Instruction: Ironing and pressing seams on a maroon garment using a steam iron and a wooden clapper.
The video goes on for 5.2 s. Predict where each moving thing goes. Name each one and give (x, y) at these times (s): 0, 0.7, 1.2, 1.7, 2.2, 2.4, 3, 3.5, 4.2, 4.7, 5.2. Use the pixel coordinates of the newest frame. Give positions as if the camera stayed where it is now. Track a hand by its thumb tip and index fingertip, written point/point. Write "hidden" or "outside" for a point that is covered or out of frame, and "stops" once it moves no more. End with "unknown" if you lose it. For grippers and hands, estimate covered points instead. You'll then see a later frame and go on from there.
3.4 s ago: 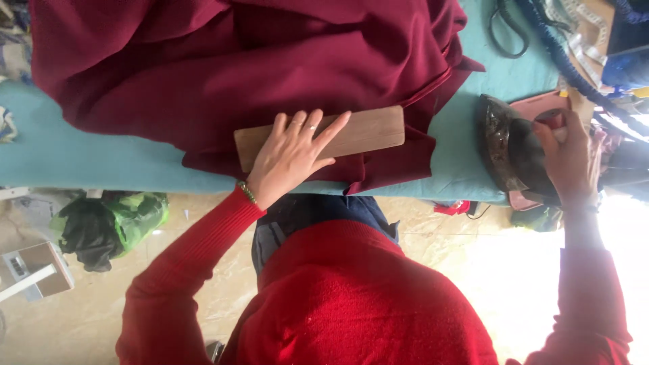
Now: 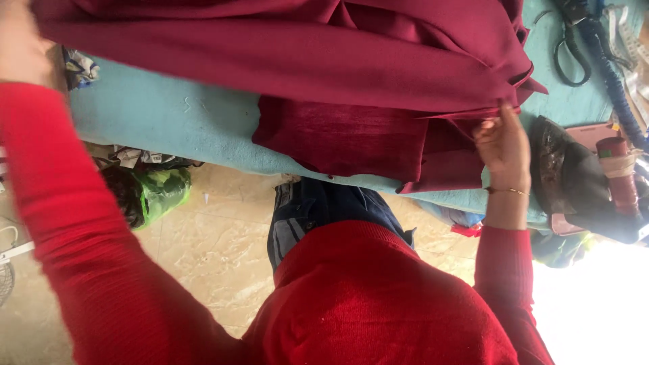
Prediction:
maroon garment: (314, 51) (337, 70) (334, 69) (342, 29) (340, 34) (331, 65) (337, 68) (336, 69) (335, 63) (338, 73) (338, 73)
right hand: (503, 104)/(503, 111) (482, 127)/(468, 144) (485, 131)/(477, 136) (493, 71)/(474, 69) (513, 56)/(517, 54) (470, 101)/(472, 112) (453, 130)/(466, 126) (375, 180)/(376, 141) (369, 162)/(379, 123) (368, 155)/(381, 117) (370, 158)/(384, 122)

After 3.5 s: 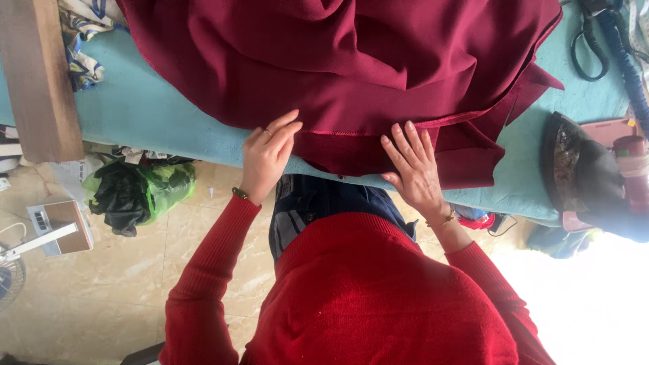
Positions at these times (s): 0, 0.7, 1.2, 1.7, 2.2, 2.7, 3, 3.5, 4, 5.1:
steam iron: (596, 174) (596, 174) (596, 174) (596, 174) (596, 174) (607, 171) (601, 171) (485, 151) (460, 154) (454, 153)
left hand: (291, 129)/(302, 125) (320, 104)/(297, 101) (370, 172)/(374, 144) (384, 167)/(366, 122) (391, 163)/(383, 124) (393, 160)/(383, 124) (393, 161)/(384, 126) (392, 161)/(384, 126) (370, 158)/(358, 125) (128, 100)/(87, 85)
right hand: (381, 177)/(382, 137) (375, 159)/(385, 119) (374, 152)/(387, 112) (376, 155)/(391, 117) (404, 151)/(418, 116) (626, 152)/(648, 156) (609, 164)/(626, 129) (474, 162)/(486, 131) (454, 162)/(463, 130) (454, 168)/(467, 134)

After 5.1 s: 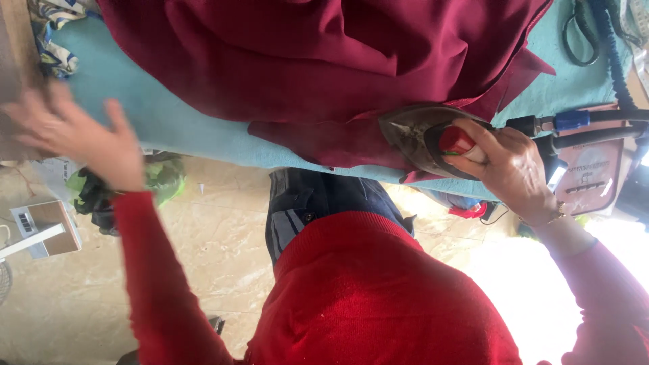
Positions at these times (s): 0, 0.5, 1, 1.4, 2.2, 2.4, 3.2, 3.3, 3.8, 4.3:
steam iron: (448, 142) (410, 146) (391, 143) (383, 138) (450, 145) (439, 142) (581, 166) (585, 165) (593, 166) (593, 166)
wooden clapper: (16, 66) (16, 66) (16, 66) (16, 66) hidden hidden (393, 155) (415, 153) (435, 122) (274, 78)
left hand: (105, 93)/(59, 78) (117, 100)/(95, 91) (163, 79)/(165, 88) (182, 84)/(155, 61) unknown
right hand: (448, 158)/(461, 122) (405, 169)/(415, 129) (387, 159)/(389, 122) (376, 154)/(381, 115) (448, 155)/(462, 120) (442, 152)/(456, 118) (605, 151)/(621, 126) (612, 148)/(626, 125) (645, 138)/outside (489, 130)/(462, 120)

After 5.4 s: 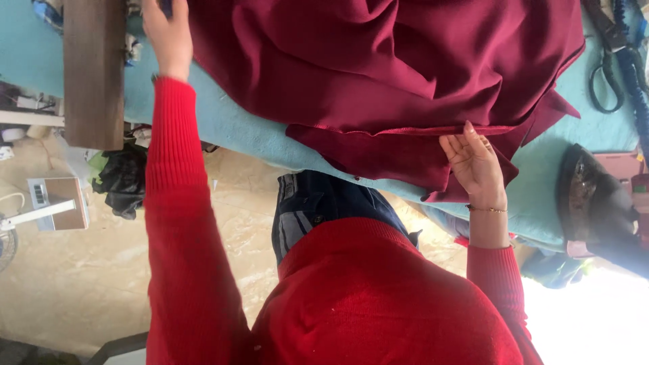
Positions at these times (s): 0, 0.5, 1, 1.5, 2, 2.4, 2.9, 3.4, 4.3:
maroon garment: (380, 63) (373, 59) (393, 57) (372, 73) (374, 75) (375, 67) (369, 75) stops
right hand: (469, 126)/(468, 135) (492, 116)/(492, 134) (519, 126)/(521, 140) (499, 139)/(469, 158) (387, 195)/(386, 159) (384, 182)/(387, 136) (381, 178)/(385, 137) (410, 179)/(418, 145) (629, 192)/(637, 178)

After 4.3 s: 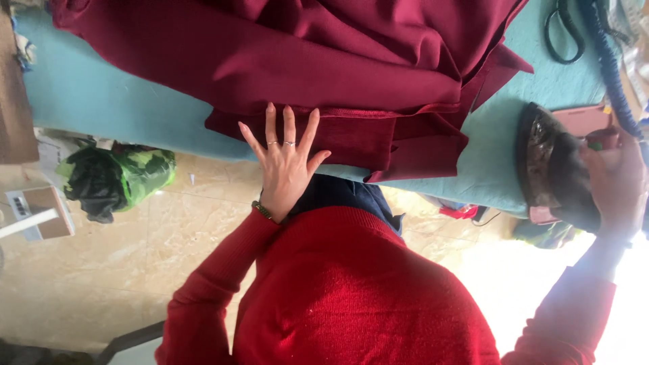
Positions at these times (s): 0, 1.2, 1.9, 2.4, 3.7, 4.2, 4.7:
steam iron: (570, 167) (372, 148) (355, 149) (348, 141) (399, 158) (390, 157) (383, 154)
wooden clapper: (14, 91) (14, 91) (14, 91) outside hidden outside outside
left hand: (333, 150)/(317, 111) (304, 150)/(292, 112) (246, 136)/(253, 111) outside unknown
right hand: (588, 152)/(597, 136) (379, 161)/(393, 127) (359, 160)/(369, 127) (344, 153)/(363, 125) (391, 167)/(414, 139) (378, 171)/(399, 140) (368, 161)/(389, 131)

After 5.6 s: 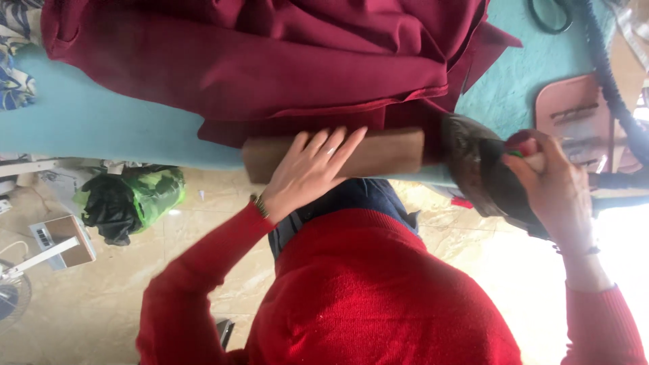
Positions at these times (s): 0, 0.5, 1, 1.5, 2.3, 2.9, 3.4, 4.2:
maroon garment: (269, 56) (269, 56) (269, 56) (269, 34) (252, 10) outside outside (238, 33)
steam iron: (502, 170) (589, 145) (575, 143) stops
wooden clapper: (333, 155) (347, 120) (158, 81) outside outside stops
left hand: (346, 178)/(360, 130) (368, 143)/(378, 82) (185, 124)/(123, 81) (9, 88)/outside outside/(23, 23) unknown
right hand: (507, 161)/(523, 141) (611, 111)/(615, 115) (487, 124)/(494, 105) (401, 92)/(405, 103) (371, 95)/(369, 98) unknown

